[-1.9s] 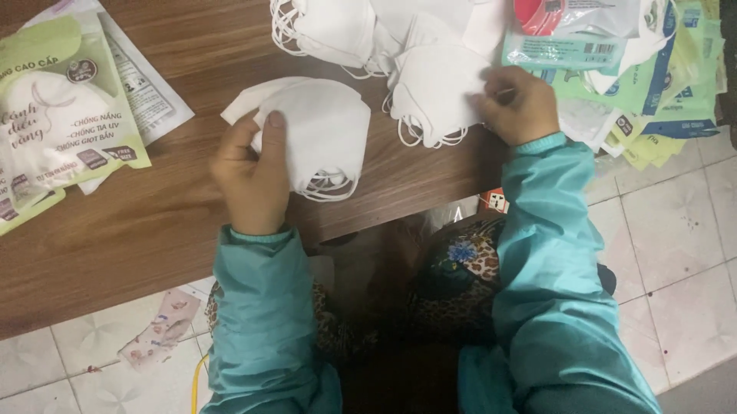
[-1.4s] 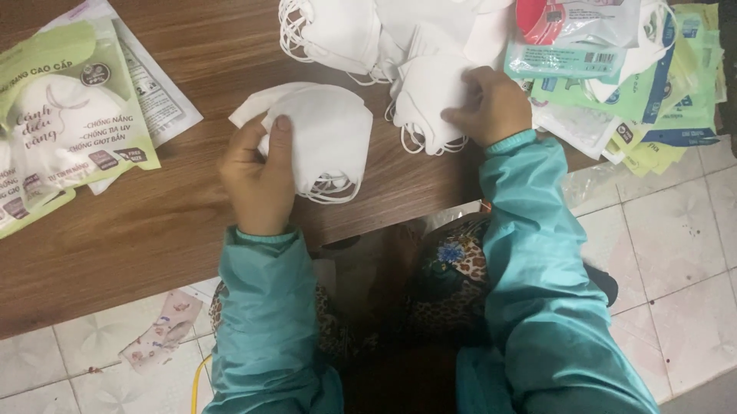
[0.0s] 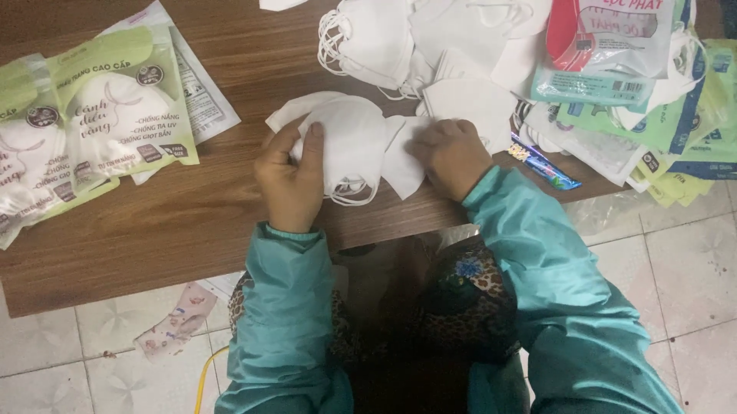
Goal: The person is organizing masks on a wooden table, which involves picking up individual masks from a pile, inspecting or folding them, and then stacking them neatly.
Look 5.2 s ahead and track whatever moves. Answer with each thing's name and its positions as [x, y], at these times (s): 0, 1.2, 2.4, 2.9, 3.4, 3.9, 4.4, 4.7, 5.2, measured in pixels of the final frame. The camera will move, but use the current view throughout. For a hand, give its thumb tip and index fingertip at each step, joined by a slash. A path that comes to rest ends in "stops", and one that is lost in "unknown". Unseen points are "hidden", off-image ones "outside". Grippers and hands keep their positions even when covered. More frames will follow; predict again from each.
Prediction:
stack of white masks: [341, 143] [345, 149] [376, 146] [369, 136] [363, 135] [364, 139] [364, 139] [365, 139] [359, 137]
white folded mask: [404, 155] [386, 169] [382, 146] [373, 135] hidden hidden hidden hidden hidden
white folded mask: hidden hidden hidden hidden [455, 114] [455, 114] [455, 114] [454, 115] [438, 129]
left hand: [313, 127]/[315, 118] [330, 135]/[338, 132] [355, 119]/[356, 121] [344, 113]/[342, 107] [333, 121]/[333, 112] [333, 123]/[334, 109] [334, 124]/[333, 110] [331, 117]/[338, 113] [328, 120]/[335, 113]
right hand: [428, 165]/[413, 151] [399, 132]/[390, 137] [444, 94]/[445, 86] [458, 105]/[471, 75] [453, 113]/[474, 78] [466, 96]/[473, 85] [462, 108]/[467, 73] [465, 107]/[469, 90] [446, 111]/[457, 95]

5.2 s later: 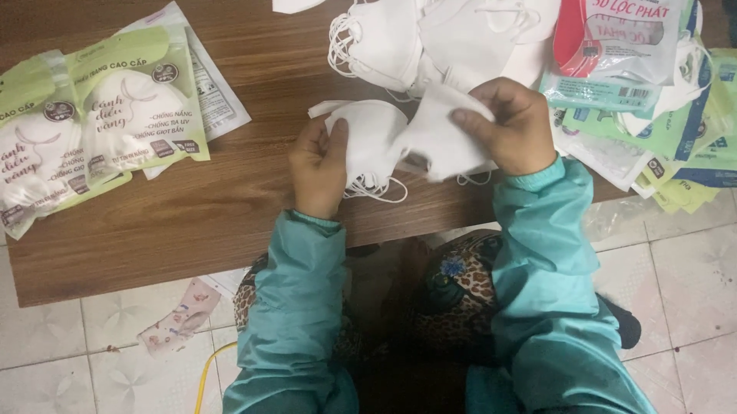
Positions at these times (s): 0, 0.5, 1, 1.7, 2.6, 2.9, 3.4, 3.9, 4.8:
white folded mask: [444, 136] [392, 159] [385, 156] [374, 150] hidden hidden hidden hidden hidden
white folded mask: hidden hidden hidden [459, 128] [403, 163] [392, 165] [393, 168] [353, 135] hidden
left hand: [336, 125]/[342, 118] [349, 130]/[360, 124] [349, 130]/[349, 125] [338, 129]/[341, 124] [360, 136]/[361, 128] [364, 137]/[369, 131] [373, 144]/[376, 136] [306, 123]/[312, 109] [317, 128]/[321, 116]
right hand: [452, 118]/[464, 103] [393, 143]/[400, 127] [395, 132]/[398, 121] [455, 121]/[462, 95] [399, 150]/[411, 135] [387, 157]/[399, 141] [383, 158]/[395, 142] [477, 112]/[478, 99] [471, 131]/[475, 89]

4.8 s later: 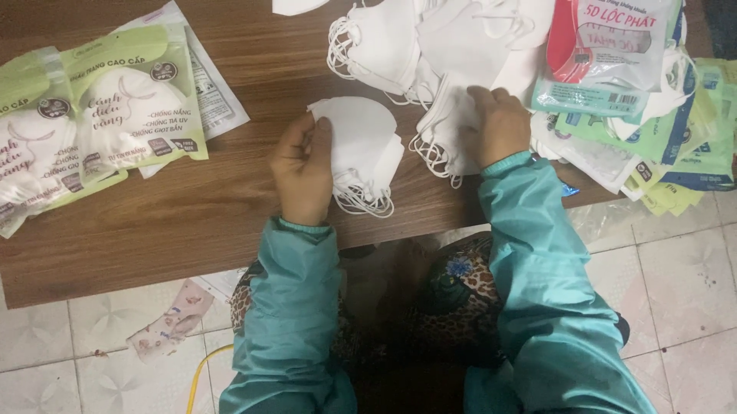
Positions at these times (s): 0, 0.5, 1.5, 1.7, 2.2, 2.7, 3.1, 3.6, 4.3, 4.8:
white folded mask: [458, 127] [436, 134] [391, 173] [381, 157] [378, 152] hidden hidden hidden hidden hidden
white folded mask: hidden hidden hidden hidden hidden hidden [454, 131] [454, 131] [450, 148] [450, 151]
left hand: [319, 126]/[323, 113] [321, 126]/[325, 113] [369, 145]/[373, 138] [355, 138]/[358, 127] [349, 134]/[352, 124] stops
right hand: [468, 132]/[472, 91] [454, 110]/[460, 100] [389, 149]/[395, 142] [416, 126]/[421, 116] [452, 130]/[466, 104] [457, 133]/[475, 96] [454, 131]/[478, 96] [450, 136]/[477, 103] [450, 134]/[467, 110] [445, 152]/[456, 129]

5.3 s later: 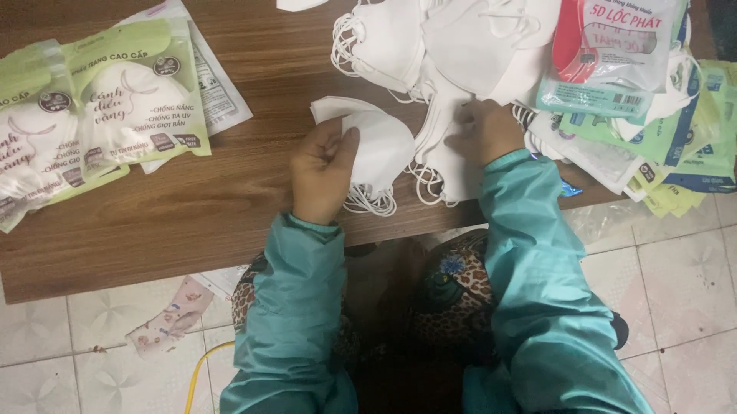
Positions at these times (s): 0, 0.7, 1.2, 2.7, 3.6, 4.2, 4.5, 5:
white folded mask: [454, 149] [452, 147] [430, 201] [391, 168] [383, 151] hidden hidden hidden
left hand: [352, 132]/[355, 123] [355, 132]/[356, 123] [340, 130]/[343, 117] [374, 143]/[361, 103] [362, 142]/[368, 130] stops
right hand: [455, 139]/[462, 120] [467, 119]/[467, 107] [424, 172]/[429, 154] [383, 137]/[387, 117] [450, 144]/[461, 112] [452, 140]/[458, 101] [449, 140]/[451, 105] [448, 141]/[449, 118]

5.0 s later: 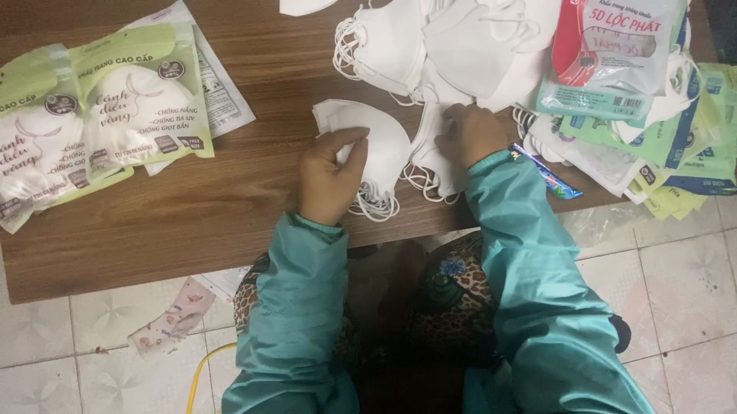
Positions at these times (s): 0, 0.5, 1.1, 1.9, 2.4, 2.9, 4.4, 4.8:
white folded mask: [440, 149] [440, 149] [439, 148] [424, 170] [393, 174] [382, 162] hidden hidden
left hand: [362, 142]/[367, 133] [362, 143]/[366, 132] [361, 141]/[365, 132] [356, 128]/[359, 131] [372, 145]/[373, 144] [361, 141]/[361, 138] stops
right hand: [447, 142]/[448, 120] [447, 141]/[448, 126] [447, 141]/[451, 120] [422, 144]/[433, 91] [381, 156]/[397, 104] [445, 141]/[458, 101] [448, 143]/[449, 124] [454, 117]/[453, 101]

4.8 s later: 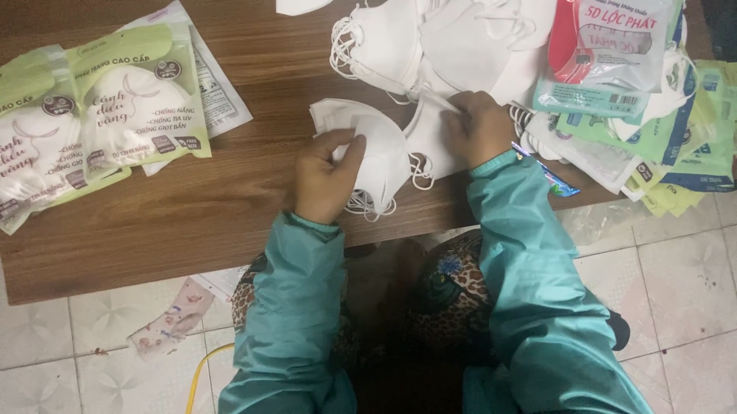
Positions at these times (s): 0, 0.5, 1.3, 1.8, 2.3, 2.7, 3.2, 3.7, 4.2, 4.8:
white folded mask: [438, 136] [439, 139] [438, 132] [437, 147] [438, 141] [383, 174] [378, 162] hidden hidden hidden
left hand: [356, 139]/[359, 136] [358, 139]/[354, 134] [344, 136]/[345, 133] [355, 139]/[354, 135] [354, 139]/[348, 134] [342, 149]/[344, 143] [342, 148]/[344, 139] [332, 144]/[333, 129] [326, 147]/[331, 132] [325, 150]/[328, 136]
right hand: [453, 117]/[452, 101] [448, 138]/[451, 110] [459, 125]/[460, 109] [460, 131]/[459, 122] [455, 121]/[466, 93] [390, 156]/[392, 137] [405, 134]/[406, 119] [440, 145]/[450, 112] [448, 146]/[449, 118] [453, 138]/[452, 117]

